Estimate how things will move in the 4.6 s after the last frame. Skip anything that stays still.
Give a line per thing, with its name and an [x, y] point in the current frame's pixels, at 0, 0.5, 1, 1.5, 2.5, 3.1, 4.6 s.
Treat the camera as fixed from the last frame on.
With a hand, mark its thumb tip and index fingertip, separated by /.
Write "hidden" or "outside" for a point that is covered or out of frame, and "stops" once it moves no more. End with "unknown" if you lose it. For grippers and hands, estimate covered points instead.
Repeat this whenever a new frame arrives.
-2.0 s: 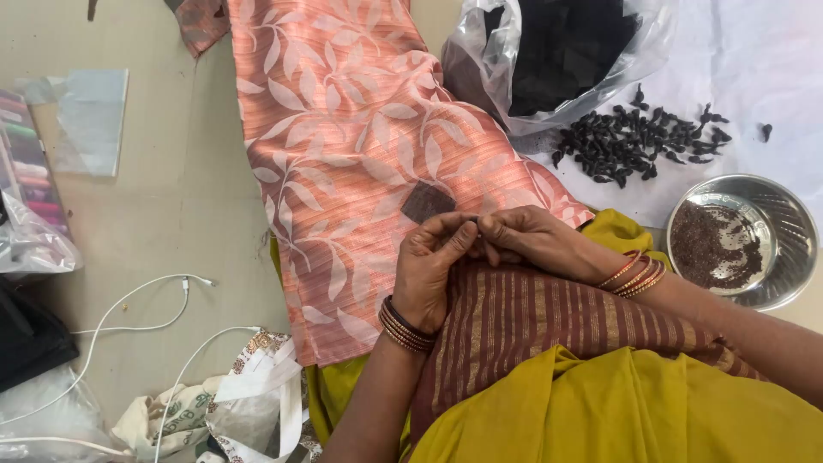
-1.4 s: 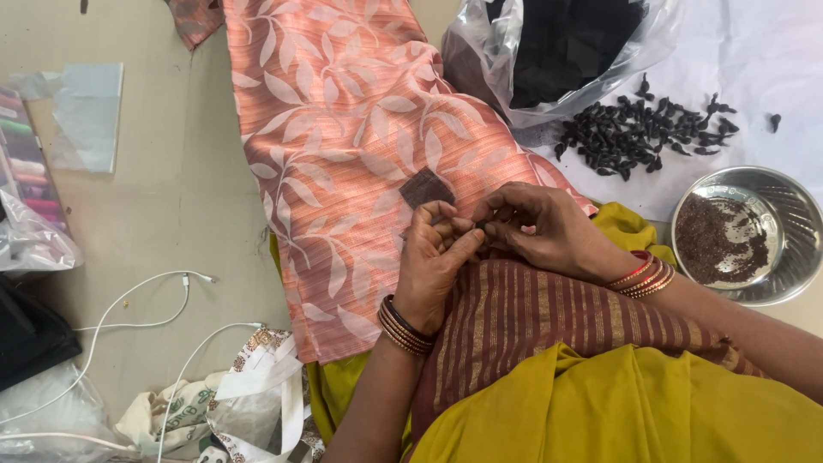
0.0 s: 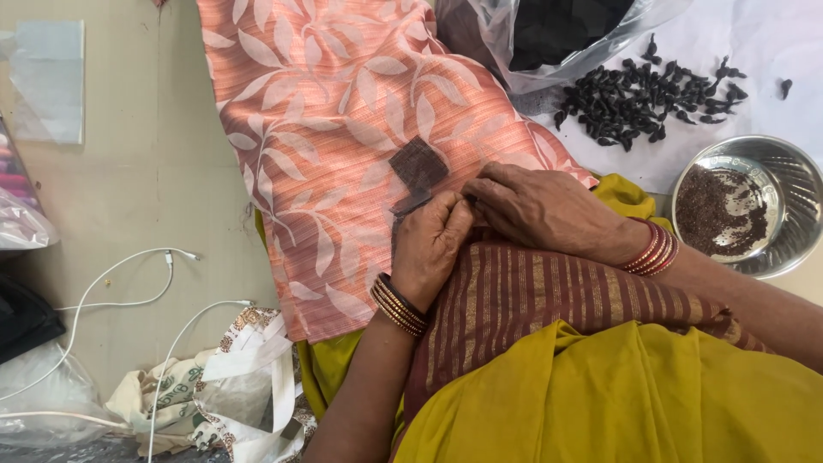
small twisted black mesh bundle: [467, 199] [473, 203] [479, 206] [486, 210] [486, 228] [490, 224] hidden
left hand: [467, 202]/[467, 217] [480, 220]/[479, 218] [468, 215]/[470, 247] [492, 223]/[480, 237] [490, 235]/[495, 248] [488, 225]/[487, 245] [489, 235]/[472, 216]
right hand: [483, 221]/[471, 183] [486, 208]/[484, 207] [496, 241]/[481, 211] [487, 189]/[518, 226] [498, 239]/[497, 219] [495, 210]/[519, 243] [496, 213]/[508, 234]

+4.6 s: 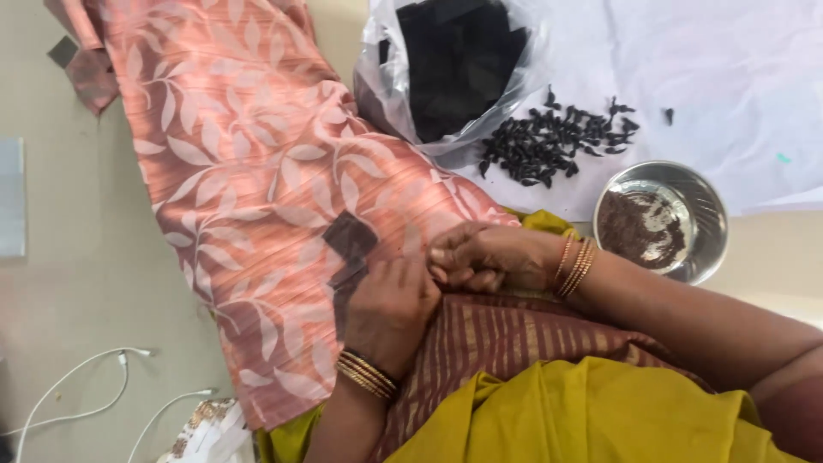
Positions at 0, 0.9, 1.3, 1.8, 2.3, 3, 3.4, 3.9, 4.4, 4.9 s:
small twisted black mesh bundle: [669, 116] [669, 116] [673, 93] hidden hidden hidden hidden hidden hidden hidden
dark mesh fabric square: [350, 237] [350, 237] [350, 237] [350, 237] [350, 237] [320, 239] [309, 249] [320, 252] [346, 228] [395, 249]
left hand: [433, 279]/[415, 263] [371, 271]/[359, 260] [355, 270]/[344, 261] [340, 262]/[326, 258] [335, 261]/[325, 250] [312, 266]/[303, 250] [310, 262]/[303, 248] [308, 254]/[305, 238] [357, 252]/[327, 217] [388, 252]/[379, 250]
right hand: [434, 259]/[447, 277] [592, 100]/[594, 99] [667, 108]/[669, 94] [639, 110]/[629, 102] [627, 108]/[632, 91] [353, 218]/[349, 211] [330, 220]/[307, 198] [345, 218]/[320, 194] [378, 216]/[376, 201] [481, 193]/[489, 169]

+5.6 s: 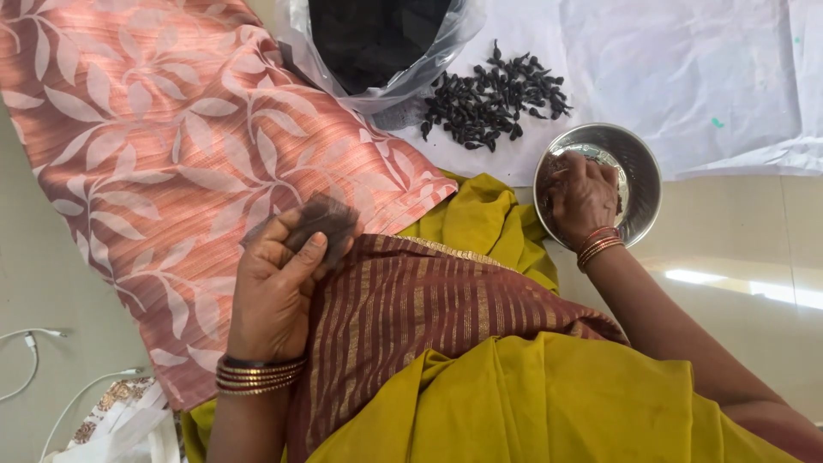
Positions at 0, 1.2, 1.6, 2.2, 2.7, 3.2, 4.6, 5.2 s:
dark mesh fabric square: [323, 226] [323, 243] [321, 240] [320, 237] [203, 268] [219, 264] [225, 268] [251, 266]
left hand: [321, 233]/[325, 209] [347, 245]/[359, 209] [351, 247]/[361, 210] [334, 244]/[345, 213] [216, 281]/[220, 249] [230, 280]/[236, 249] [237, 279]/[240, 246] [265, 274]/[269, 241]
right hand: [555, 189]/[561, 157] [354, 224]/[324, 182] [350, 234]/[310, 174] [360, 218]/[342, 155] [452, 184]/[456, 174] [314, 232]/[314, 215] [551, 173]/[551, 170] [323, 253]/[285, 232]

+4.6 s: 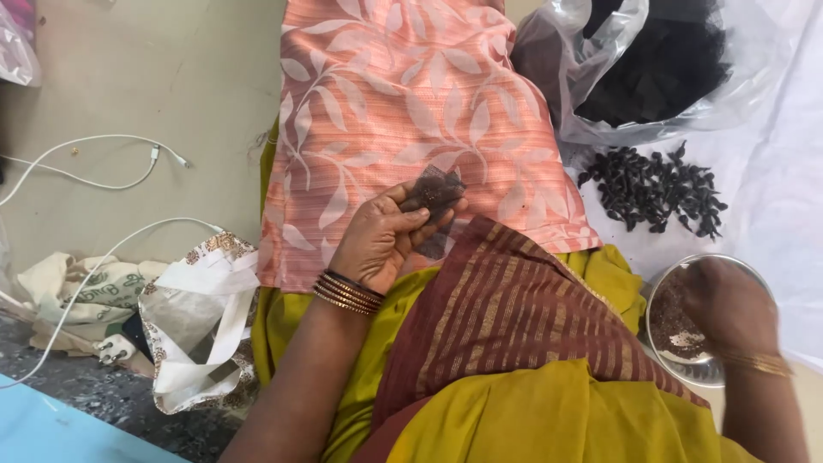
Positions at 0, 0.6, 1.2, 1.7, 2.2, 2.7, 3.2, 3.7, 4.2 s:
dark mesh fabric square: [435, 192] [462, 203] [464, 219] [469, 213] [470, 208] [478, 211] [482, 212] [487, 213] [490, 214]
left hand: [426, 206]/[438, 182] [455, 217]/[468, 193] [457, 222]/[474, 198] [459, 212]/[476, 204] [457, 210]/[472, 203] [460, 208]/[477, 205] [476, 216]/[480, 220] [481, 220]/[479, 230] [483, 218]/[483, 225]
right hand: [689, 287]/[689, 284] [522, 230]/[513, 195] [496, 229]/[487, 215] [497, 226]/[493, 215] [496, 227]/[493, 215] [497, 222]/[499, 213] [497, 227]/[493, 213] [502, 225]/[502, 196] [507, 223]/[506, 214]

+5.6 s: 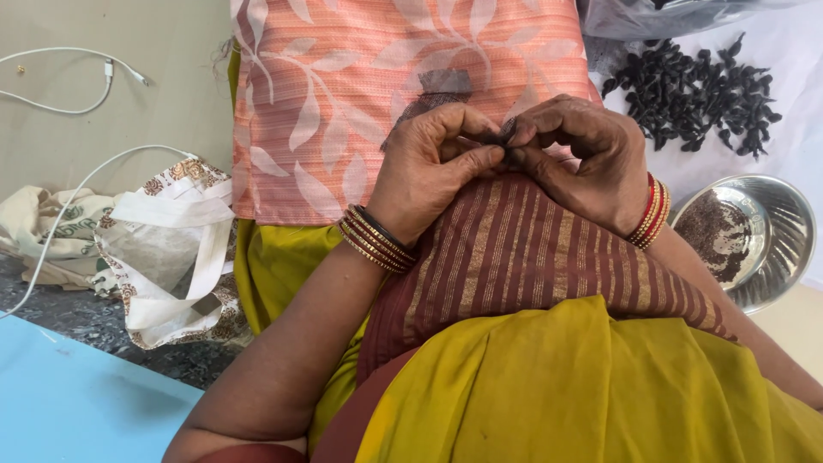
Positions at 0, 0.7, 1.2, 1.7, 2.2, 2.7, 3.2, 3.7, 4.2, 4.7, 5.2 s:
dark mesh fabric square: [505, 138] [502, 140] [508, 139] [512, 144] [517, 163] [515, 164] [522, 168] [508, 162] [496, 157] [519, 157] [517, 144]
left hand: [497, 152]/[499, 136] [494, 147]/[496, 136] [499, 153]/[496, 141] [504, 158]/[500, 130] [508, 182]/[489, 131] [504, 176]/[485, 128] [504, 180]/[485, 134] [497, 169]/[483, 134] [496, 177]/[477, 134] [519, 158]/[509, 116] [505, 145]/[482, 109]
right hand: [520, 154]/[519, 140] [520, 161]/[519, 150] [520, 160]/[519, 122] [528, 149]/[534, 137] [513, 195]/[493, 148] [512, 185]/[498, 152] [511, 195]/[501, 168] [518, 176]/[514, 161] [525, 188]/[503, 160] [546, 154]/[528, 174] [538, 135]/[532, 138]

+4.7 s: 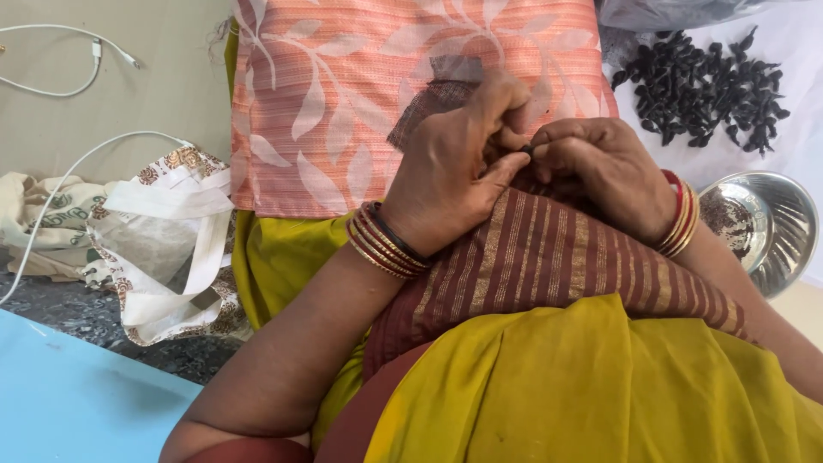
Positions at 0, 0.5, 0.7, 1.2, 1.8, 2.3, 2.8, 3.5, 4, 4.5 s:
dark mesh fabric square: [529, 150] [527, 137] [529, 148] [512, 148] [522, 136] [524, 146] [528, 131] [507, 127] [506, 145] [510, 155]
left hand: [530, 152]/[522, 108] [515, 138]/[492, 101] [499, 140]/[481, 113] [507, 150]/[485, 122] [501, 140]/[471, 123] [515, 150]/[488, 122] [513, 135]/[521, 107] [506, 134]/[508, 124] [499, 149]/[501, 141] [501, 159]/[510, 158]
right hand: [555, 148]/[537, 168] [550, 128]/[542, 131] [510, 178]/[520, 130] [520, 158]/[537, 163] [545, 109]/[560, 96] [541, 134]/[584, 82] [552, 124]/[568, 89] [522, 152]/[541, 111] [535, 147]/[556, 73] [526, 150]/[555, 100]

